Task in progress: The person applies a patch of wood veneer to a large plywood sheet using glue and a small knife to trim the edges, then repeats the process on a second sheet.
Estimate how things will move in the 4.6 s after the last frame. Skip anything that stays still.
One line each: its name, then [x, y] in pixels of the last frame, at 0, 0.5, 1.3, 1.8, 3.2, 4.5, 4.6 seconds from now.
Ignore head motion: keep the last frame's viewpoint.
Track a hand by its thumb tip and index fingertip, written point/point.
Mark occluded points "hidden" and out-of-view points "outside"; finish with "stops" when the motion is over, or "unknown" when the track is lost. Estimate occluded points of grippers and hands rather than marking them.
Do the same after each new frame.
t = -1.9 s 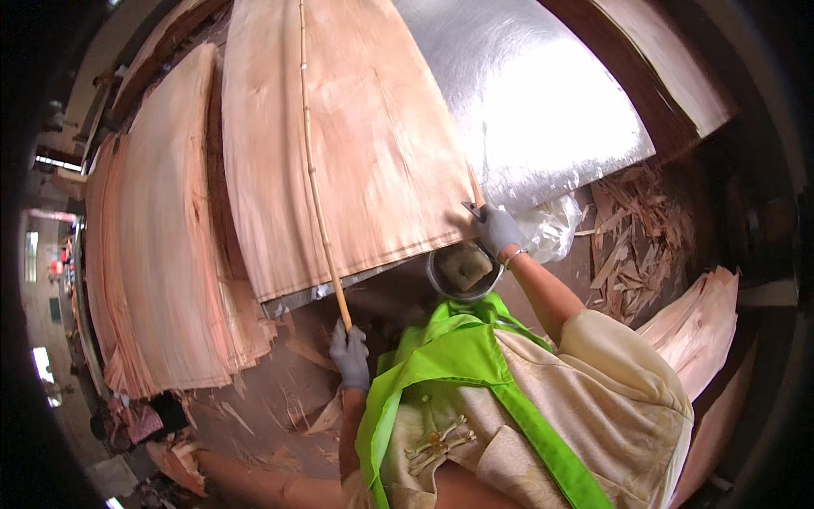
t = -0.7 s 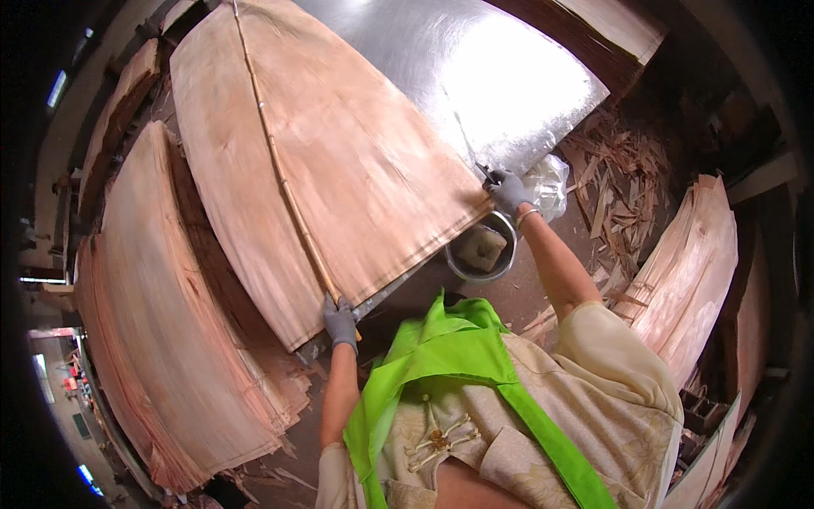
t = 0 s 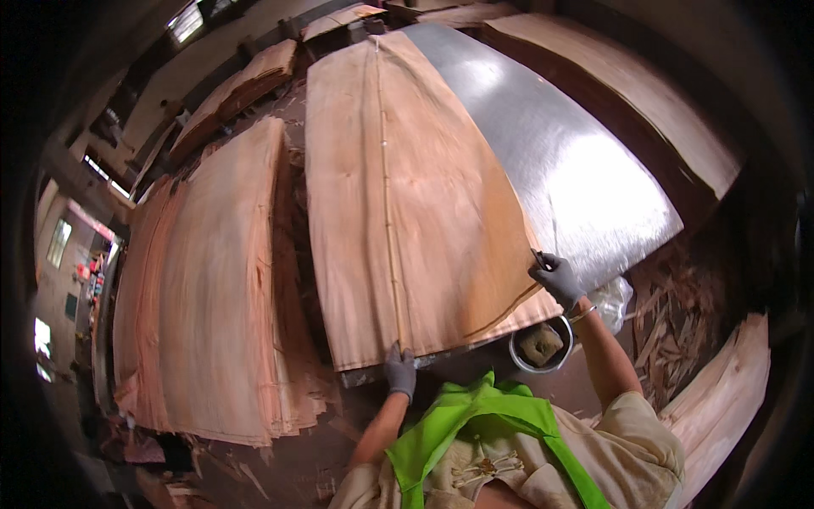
long bamboo stick: [387, 191] hidden hidden hidden hidden [658, 142] [656, 134]
large wood veneer sheet: [420, 204] [409, 188] [388, 214] [419, 200] [463, 168] [517, 156] [518, 155]
small dark knife: [538, 258] [348, 317] [486, 285] [618, 211] [659, 192] hidden hidden
left hand: [408, 350]/[401, 342] [449, 354]/[445, 358] [484, 363]/[497, 355] [357, 406]/[376, 392] [446, 314]/[444, 307] [514, 293]/[505, 297] [514, 293]/[506, 296]
right hand: [532, 270]/[532, 264] [358, 321]/[362, 317] [473, 299]/[481, 307] [606, 231]/[617, 240] [654, 199]/[654, 207] [692, 239]/[693, 239] [694, 237]/[696, 238]

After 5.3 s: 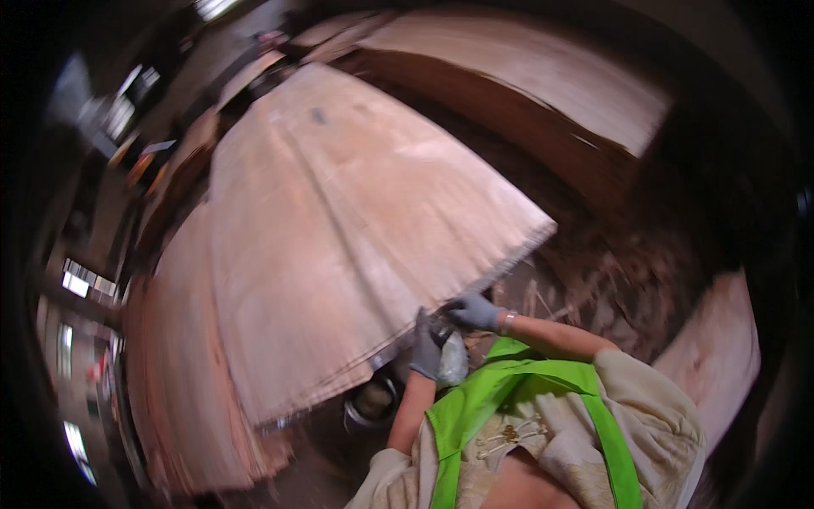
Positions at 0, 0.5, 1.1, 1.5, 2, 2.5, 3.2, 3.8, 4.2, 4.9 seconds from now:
long bamboo stick: [328, 188] hidden hidden hidden hidden hidden [278, 186] stops
small dark knife: [445, 309] [593, 387] [674, 453] [741, 332] [729, 246] [697, 163] [523, 78] [405, 60] [359, 96] [334, 133]
long irregular veneer piece: hidden [690, 422] [713, 407] [748, 347] [743, 215] [658, 103] [520, 65] [414, 87] [379, 114] [363, 127]
left hand: [410, 322]/[424, 319] [335, 324]/[325, 323] [583, 279]/[583, 266] [715, 348]/[725, 312] [692, 205]/[698, 189] [599, 97]/[601, 92] [468, 106]/[467, 106] [411, 149]/[393, 149] [391, 159]/[390, 166] [376, 140]/[371, 145]
right hand: [445, 319]/[441, 314] [599, 385]/[598, 385] [669, 447]/[667, 452] [736, 328]/[734, 330] [709, 221]/[718, 212] [687, 167]/[702, 153] [547, 56]/[546, 54] [411, 61]/[409, 59] [365, 96]/[364, 94] [334, 128]/[333, 130]

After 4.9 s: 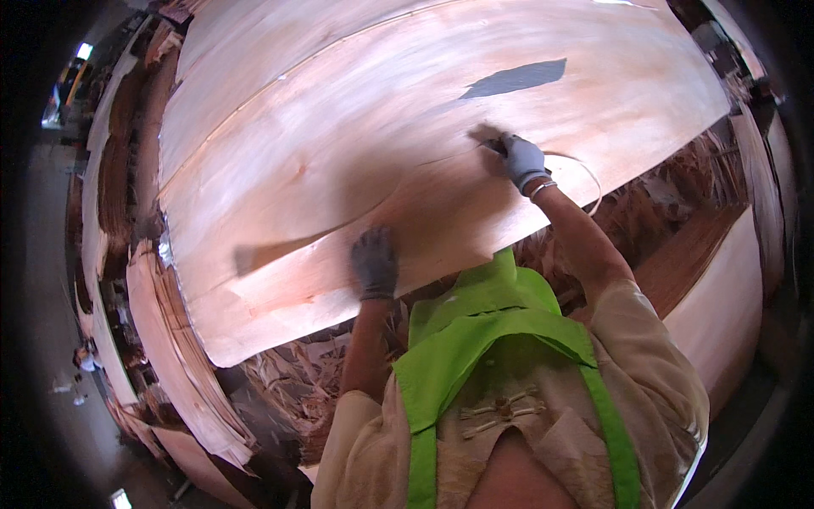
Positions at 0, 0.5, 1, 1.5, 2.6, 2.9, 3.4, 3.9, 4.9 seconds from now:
small dark knife: [493, 145] [411, 199] [399, 191] [515, 166] [430, 211] [496, 184] [550, 153] [638, 237] [446, 170]
long irregular veneer piece: [426, 223] [386, 242] [393, 235] [412, 229] [407, 229] [412, 233] [412, 233] [412, 233] [382, 240]
narrow veneer offcut: hidden hidden hidden hidden hidden [464, 158] [494, 155] [634, 218] hidden
left hand: [382, 243]/[378, 232] [381, 235]/[368, 225] [383, 238]/[371, 219] [382, 241]/[371, 220] [388, 238]/[376, 214] [386, 239]/[377, 214] [382, 239]/[374, 215] [382, 242]/[373, 218] [352, 271]/[349, 265]
right hand: [506, 147]/[506, 143] [426, 196]/[415, 192] [404, 190]/[396, 186] [524, 177]/[518, 165] [442, 213]/[431, 208] [512, 178]/[491, 184] [560, 166]/[559, 152] [634, 242]/[639, 231] [456, 183]/[461, 174]

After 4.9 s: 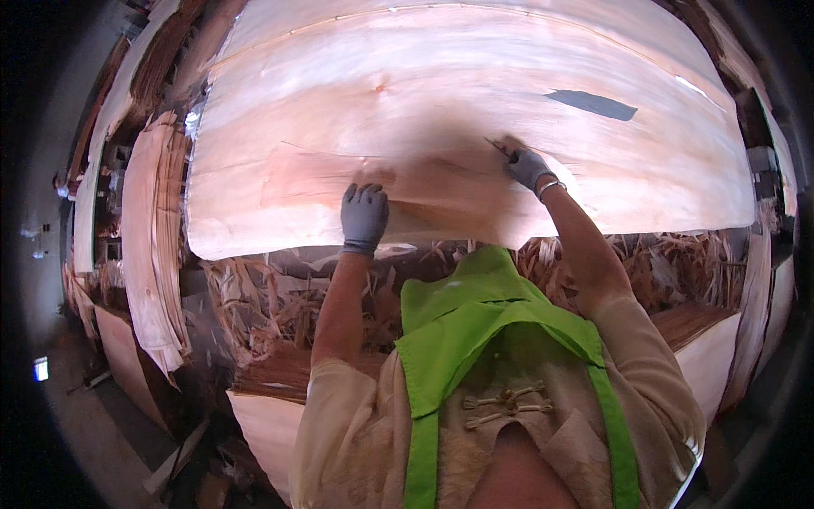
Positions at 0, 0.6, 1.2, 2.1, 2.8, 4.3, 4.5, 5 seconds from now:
small dark knife: [499, 149] [515, 237] [612, 230] [670, 132] [645, 94] [649, 127] [669, 164] [477, 80]
long irregular veneer piece: [420, 185] [420, 202] [451, 190] [572, 128] [556, 112] [555, 124] stops
left hand: [380, 201]/[380, 194] [381, 202]/[378, 198] [348, 251]/[321, 235] [456, 79]/[452, 77] [470, 83]/[464, 75] [461, 100]/[458, 82] [467, 97]/[464, 80] [478, 91]/[460, 71]
right hand: [504, 164]/[510, 159] [515, 238]/[521, 219] [609, 228]/[614, 220] [667, 141]/[670, 137] [639, 97]/[638, 92] [655, 134]/[646, 124] [671, 167]/[669, 163] [490, 90]/[485, 88]

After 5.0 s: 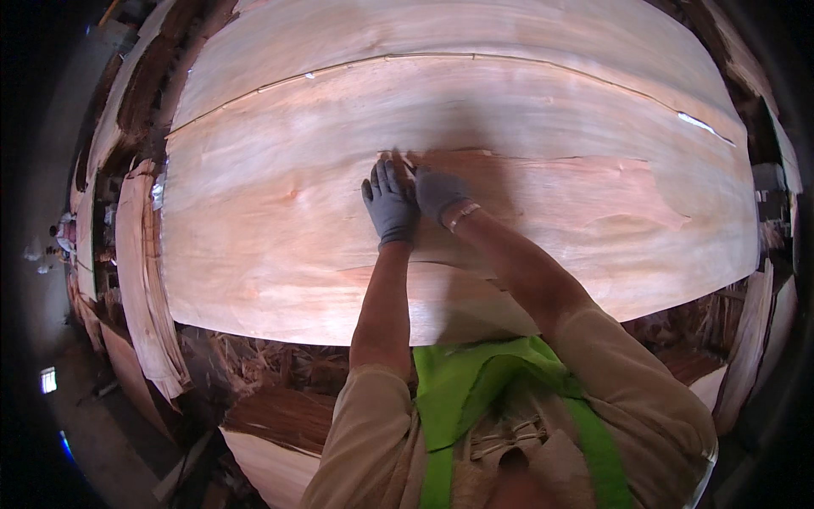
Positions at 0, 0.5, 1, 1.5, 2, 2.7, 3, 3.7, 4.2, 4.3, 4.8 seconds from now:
small dark knife: [411, 168] [449, 190] [537, 211] [635, 198] [640, 168] [580, 180] [571, 173] [579, 176] [645, 251] [650, 288] hidden
long irregular veneer piece: [509, 191] [509, 191] [509, 191] [509, 191] [509, 191] [509, 191] [503, 179] [527, 165] [592, 206] [601, 215] [642, 285]
left hand: [412, 183]/[389, 159] [422, 184]/[411, 160] [438, 201]/[442, 176] [435, 202]/[442, 176] [431, 202]/[438, 176] [441, 199]/[444, 175] [415, 177]/[417, 152] [449, 214]/[446, 202] [641, 279]/[643, 260] [649, 298]/[653, 283] [507, 213]/[513, 192]
right hand: [425, 182]/[423, 175] [446, 196]/[449, 190] [548, 213]/[536, 206] [643, 194]/[636, 183] [642, 179]/[641, 168] [590, 189]/[591, 185] [570, 192]/[571, 177] [576, 195]/[572, 177] [646, 244]/[628, 232] [656, 283]/[636, 268] [693, 372]/[693, 363]

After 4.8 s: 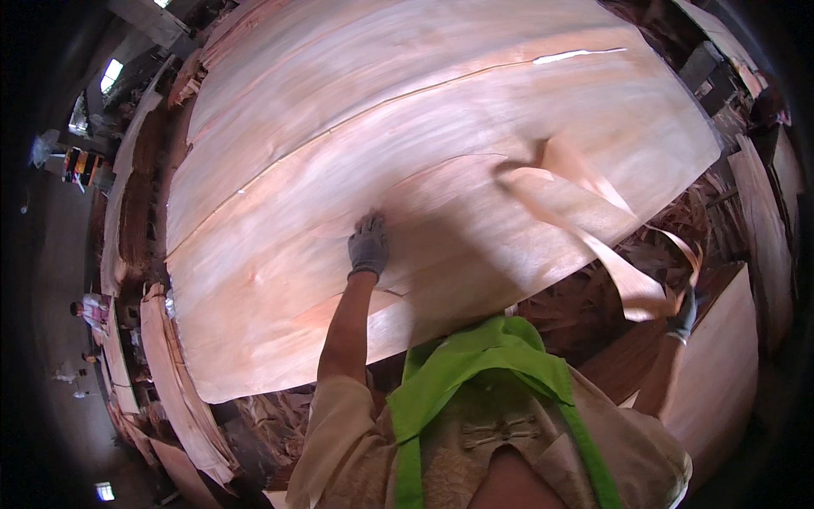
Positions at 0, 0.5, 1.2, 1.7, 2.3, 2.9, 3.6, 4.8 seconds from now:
small dark knife: hidden hidden [348, 236] [103, 207] [95, 162] [118, 262] [263, 359] [308, 352]
long irregular veneer piece: [598, 235] [627, 287] hidden hidden hidden hidden hidden hidden
white paper tape strip: hidden hidden [63, 236] [63, 236] [76, 184] [77, 270] [163, 365] [277, 362]
left hand: [380, 239]/[379, 221] [375, 238]/[377, 221] [264, 340]/[255, 328] [226, 391]/[218, 381] [226, 451]/[220, 449] [96, 271]/[99, 263] [133, 340]/[137, 332] [276, 329]/[273, 316]
right hand: [685, 286]/[681, 277] [679, 317]/[679, 326] [348, 235]/[349, 232] [97, 220]/[107, 213] [86, 174]/[95, 166] [111, 267]/[114, 269] [258, 342]/[257, 350] [296, 353]/[298, 352]

